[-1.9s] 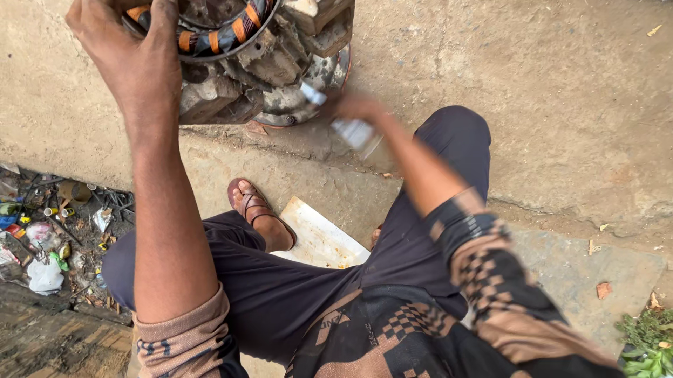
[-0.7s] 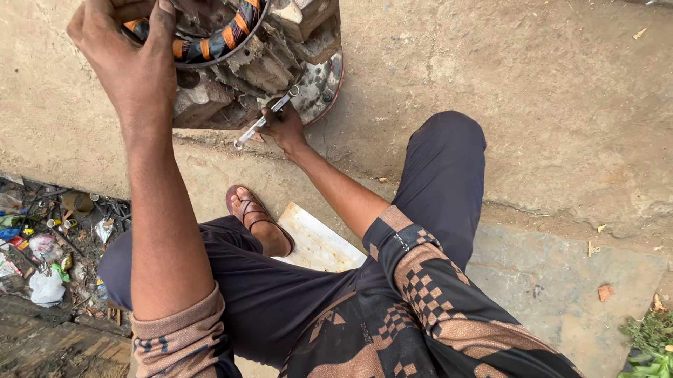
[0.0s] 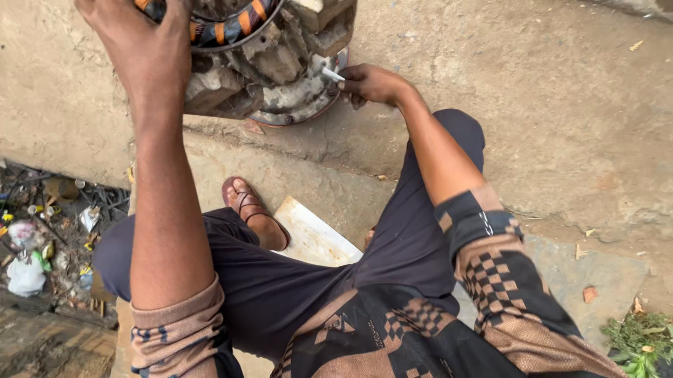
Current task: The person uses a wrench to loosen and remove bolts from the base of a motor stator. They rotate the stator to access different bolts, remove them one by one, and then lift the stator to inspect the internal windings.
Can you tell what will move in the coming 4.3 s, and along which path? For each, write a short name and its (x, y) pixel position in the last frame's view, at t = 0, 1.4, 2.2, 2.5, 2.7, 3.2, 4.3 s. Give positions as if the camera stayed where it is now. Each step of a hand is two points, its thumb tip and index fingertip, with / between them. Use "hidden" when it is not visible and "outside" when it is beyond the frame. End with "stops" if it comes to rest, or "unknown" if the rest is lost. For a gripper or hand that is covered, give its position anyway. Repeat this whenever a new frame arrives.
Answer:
silver combination wrench: (339, 79) (304, 136) (447, 19) (326, 124) (278, 126) (256, 114) (277, 127)
motor stator with orange-banded windings: (250, 37) (237, 25) (248, 17) (247, 24) (244, 19) (244, 28) (253, 39)
left hand: outside outside outside (152, 7)/outside outside outside (177, 39)/(184, 43)
right hand: (342, 91)/(335, 88) (286, 107)/(286, 110) (463, 37)/(453, 41) (306, 134)/(296, 125) (253, 126)/(254, 124) (229, 107)/(229, 109) (248, 135)/(261, 127)

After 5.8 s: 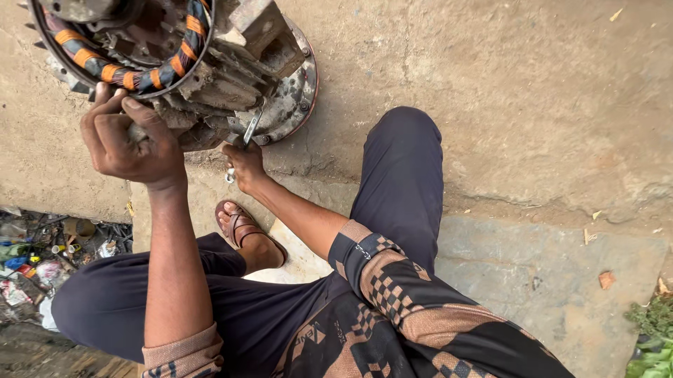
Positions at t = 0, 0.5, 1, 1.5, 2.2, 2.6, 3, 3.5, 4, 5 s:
silver combination wrench: (246, 139) (229, 141) (230, 143) (307, 126) (320, 71) (308, 82) (314, 173) (243, 145) (233, 141) (285, 144)
motor stator with orange-banded windings: (189, 58) (192, 69) (201, 78) (202, 75) (192, 67) (194, 70) (202, 74) (199, 71) stops
left hand: (122, 105)/(137, 120) (119, 104)/(130, 117) (115, 107)/(134, 125) (133, 99)/(143, 114) (156, 104)/(157, 115) (159, 103)/(161, 112) (151, 97)/(159, 113) (140, 103)/(152, 121) (140, 107)/(155, 124) (134, 102)/(147, 121)
right hand: (213, 138)/(235, 139) (204, 133)/(216, 132) (194, 147)/(210, 146) (310, 156)/(311, 141) (325, 44)/(331, 32) (315, 91)/(305, 50) (328, 194)/(326, 191) (204, 145)/(211, 143) (186, 144)/(188, 146) (278, 176)/(291, 178)

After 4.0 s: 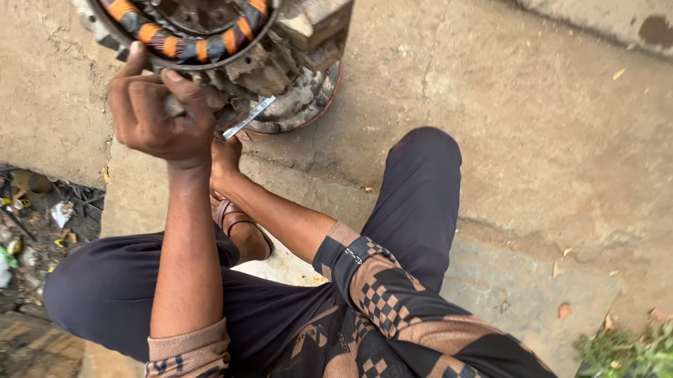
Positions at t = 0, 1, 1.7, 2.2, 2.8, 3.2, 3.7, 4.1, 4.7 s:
silver combination wrench: (240, 124) (291, 136) (331, 113) (339, 101) (336, 85) (328, 120) (521, 15) (418, 110) (250, 126)
motor stator with orange-banded windings: (231, 47) (225, 48) (223, 37) (218, 26) (215, 22) (222, 34) (218, 16) (221, 27) (220, 32)
left hand: (161, 73)/(172, 95) (152, 66)/(163, 90) (166, 77)/(172, 98) (169, 80)/(175, 100) (176, 82)/(181, 94) (170, 76)/(176, 92) (172, 62)/(170, 74) (161, 62)/(168, 78) (160, 75)/(167, 94)
right hand: (188, 118)/(190, 121) (278, 168)/(290, 172) (356, 104)/(357, 126) (428, 64)/(398, 68) (402, 39)/(379, 47) (367, 51)/(362, 73) (583, 90)/(508, 52) (387, 110)/(379, 130) (207, 123)/(218, 141)

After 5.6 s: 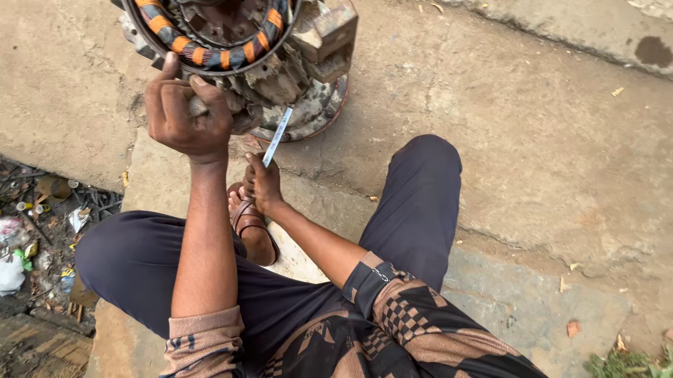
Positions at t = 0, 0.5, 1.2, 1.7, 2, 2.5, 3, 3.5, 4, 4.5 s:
silver combination wrench: (273, 144) (295, 139) (257, 137) (259, 123) (257, 127) (255, 128) (325, 167) (300, 154) (259, 130) (262, 124)
motor stator with orange-banded windings: (244, 55) (245, 52) (246, 57) (249, 63) (248, 64) (249, 63) (264, 84) (257, 71) stops
left hand: (191, 81)/(194, 100) (188, 78)/(194, 98) (184, 76)/(190, 98) (191, 79)/(199, 96) (194, 79)/(199, 98) (195, 78)/(201, 96) (194, 70)/(194, 92) (177, 63)/(188, 79) (188, 78)/(194, 98) (194, 79)/(198, 99)
right hand: (246, 152)/(255, 168) (282, 136)/(273, 137) (231, 134)/(235, 133) (223, 119)/(228, 113) (222, 122)/(227, 125) (208, 132)/(212, 119) (313, 188)/(315, 189) (285, 149)/(279, 148) (236, 111)/(241, 120) (239, 120)/(237, 117)

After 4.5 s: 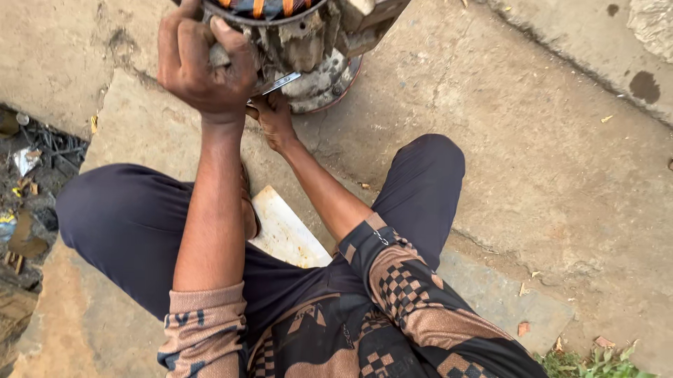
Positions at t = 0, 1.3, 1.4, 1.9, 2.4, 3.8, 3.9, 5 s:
silver combination wrench: (267, 89) (277, 108) (281, 111) (277, 105) (288, 115) (332, 98) (333, 95) (339, 99)
motor stator with orange-banded windings: (286, 27) (288, 34) (290, 41) (285, 33) (288, 28) outside stops
left hand: (213, 22)/(213, 46) (212, 19)/(209, 44) (209, 23)/(206, 17) (215, 20)/(215, 40) (207, 20)/(207, 38) (301, 49)/(312, 43) (296, 44)/(307, 37) (260, 85)/(268, 85)
right hand: (242, 80)/(240, 76) (235, 112)/(248, 124) (239, 121)/(252, 129) (239, 108)/(246, 107) (255, 130)/(271, 141) (324, 115)/(333, 118) (322, 112)/(336, 121) (338, 130)/(347, 123)

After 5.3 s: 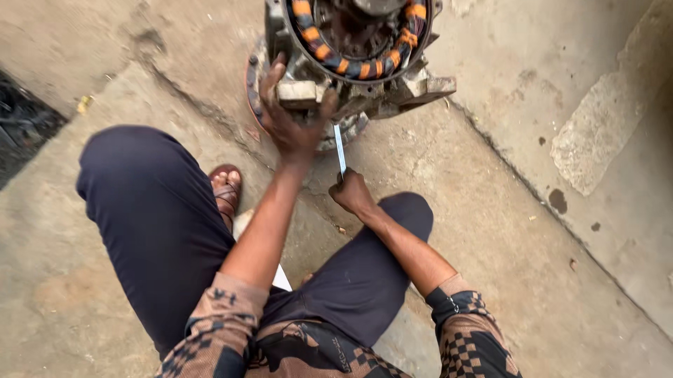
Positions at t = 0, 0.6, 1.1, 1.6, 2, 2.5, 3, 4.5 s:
silver combination wrench: (341, 155) (343, 161) (340, 159) (341, 160) (343, 157) (350, 154) (355, 153) (358, 164)
motor stator with orange-banded windings: (342, 58) (342, 58) (331, 60) (329, 56) (327, 49) (329, 35) (330, 31) (348, 69)
left hand: (334, 94)/(276, 71) (313, 179)/(338, 179) (359, 162)/(351, 185) (337, 156)/(348, 188) (359, 161)/(352, 186) (367, 154)/(365, 176) (361, 148)/(366, 169) (288, 44)/(287, 73)
right hand: (335, 183)/(341, 181) (334, 180)/(339, 186) (463, 59)/(443, 77) (445, 81)/(442, 91) (446, 84)/(443, 93) (444, 83)/(440, 91) (446, 79)/(441, 92) (427, 63)/(422, 72)

